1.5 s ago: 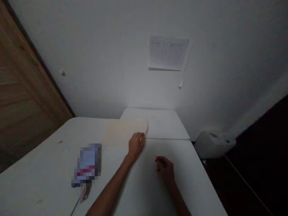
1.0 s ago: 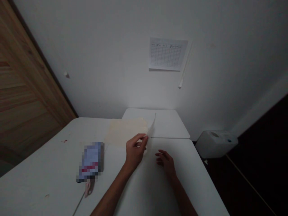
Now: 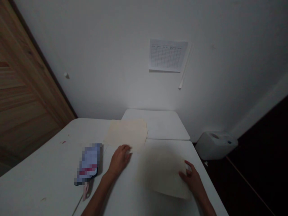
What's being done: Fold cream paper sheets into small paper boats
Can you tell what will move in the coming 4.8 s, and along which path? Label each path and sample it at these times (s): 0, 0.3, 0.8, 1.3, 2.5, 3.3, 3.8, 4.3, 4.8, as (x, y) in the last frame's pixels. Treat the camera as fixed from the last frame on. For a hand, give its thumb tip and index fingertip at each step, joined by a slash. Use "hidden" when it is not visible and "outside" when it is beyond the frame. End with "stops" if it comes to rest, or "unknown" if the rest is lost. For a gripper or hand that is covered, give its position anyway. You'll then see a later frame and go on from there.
cream paper sheet: (164, 173) (165, 178) (162, 177) (160, 175) (157, 174) (151, 173) (150, 173) (155, 173) (155, 171)
left hand: (131, 154)/(132, 150) (134, 148)/(136, 148) (136, 142)/(138, 144) (143, 166)/(146, 158) (144, 170)/(144, 155) (143, 171)/(143, 157) (137, 171)/(134, 155) (136, 169)/(135, 156) (134, 162)/(131, 155)
right hand: (180, 171)/(185, 161) (182, 175)/(185, 163) (181, 171)/(185, 162) (177, 168)/(182, 158) (173, 165)/(175, 157) (160, 169)/(162, 156) (166, 165)/(169, 155) (173, 164)/(181, 155) (175, 169)/(177, 164)

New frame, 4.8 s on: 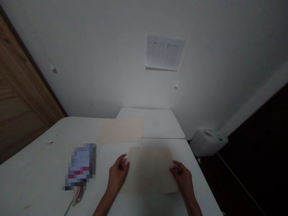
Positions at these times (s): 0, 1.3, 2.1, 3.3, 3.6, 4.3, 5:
cream paper sheet: (150, 170) (147, 171) (151, 171) (149, 174) (150, 161) (152, 177) (150, 184)
left hand: (130, 162)/(126, 155) (133, 162)/(132, 166) (137, 163)/(137, 167) (144, 169)/(143, 171) (139, 166)/(141, 164) (134, 167)/(135, 159) (142, 162)/(142, 166)
right hand: (171, 168)/(173, 163) (163, 161)/(163, 153) (156, 163)/(156, 155) (151, 163)/(154, 156) (166, 152)/(161, 153) (156, 168)/(158, 156) (152, 166)/(154, 158)

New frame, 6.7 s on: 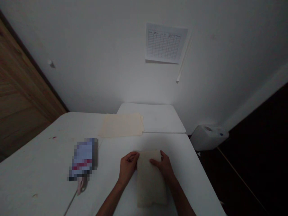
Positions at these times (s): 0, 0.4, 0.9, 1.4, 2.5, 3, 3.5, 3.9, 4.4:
cream paper sheet: (151, 178) (150, 177) (148, 176) (148, 178) (148, 177) (147, 172) stops

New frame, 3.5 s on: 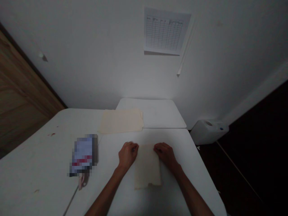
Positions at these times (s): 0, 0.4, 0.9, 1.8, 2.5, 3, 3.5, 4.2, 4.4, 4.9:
left hand: (137, 146)/(138, 148) (137, 146)/(138, 148) (137, 146)/(137, 147) (138, 149)/(139, 147) (138, 146)/(139, 143) (137, 147)/(140, 147) (138, 150)/(140, 146) (138, 153)/(140, 146) (138, 154)/(140, 146) (136, 161)/(140, 159)
right hand: (155, 148)/(154, 148) (157, 151)/(155, 150) (157, 152)/(154, 152) (158, 152)/(153, 152) (157, 147)/(153, 147) (157, 151)/(154, 148) (157, 156)/(155, 147) (158, 167)/(154, 146) stops

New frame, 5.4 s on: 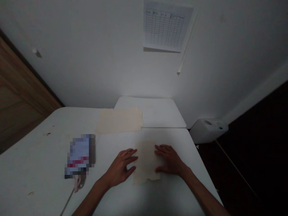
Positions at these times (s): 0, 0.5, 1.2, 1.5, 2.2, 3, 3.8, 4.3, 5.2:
cream paper sheet: (147, 162) (146, 162) (147, 161) (147, 161) (152, 169) (150, 169) stops
left hand: (134, 167)/(139, 159) (134, 182)/(138, 158) (138, 184)/(141, 176) (137, 183)/(142, 177) (142, 152)/(142, 153) (140, 151)/(139, 154) (139, 148)/(139, 151) stops
right hand: (157, 174)/(155, 152) (159, 180)/(155, 152) (159, 182)/(155, 152) (158, 180)/(155, 152) (157, 153)/(155, 154) (155, 155)/(154, 157) (153, 154)/(155, 160) stops

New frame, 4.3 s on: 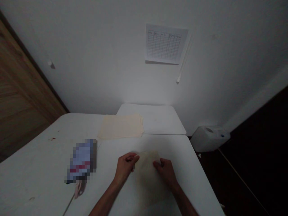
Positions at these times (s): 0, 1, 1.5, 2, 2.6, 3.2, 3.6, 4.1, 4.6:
cream paper sheet: (151, 177) (149, 178) (148, 176) (150, 171) (151, 168) (150, 175) (150, 176) stops
left hand: (140, 156)/(138, 157) (138, 155)/(137, 157) (139, 153)/(137, 157) (135, 158)/(137, 150) (144, 160)/(143, 164) (140, 153)/(139, 155) (140, 154)/(140, 157) (139, 153)/(139, 156) (137, 151)/(137, 154)
right hand: (154, 162)/(155, 167) (152, 161)/(154, 168) (151, 157)/(155, 148) (155, 152)/(158, 147) (167, 146)/(159, 147) (155, 156)/(153, 157) (155, 155)/(153, 156) (154, 155)/(152, 158) (152, 155)/(153, 153)

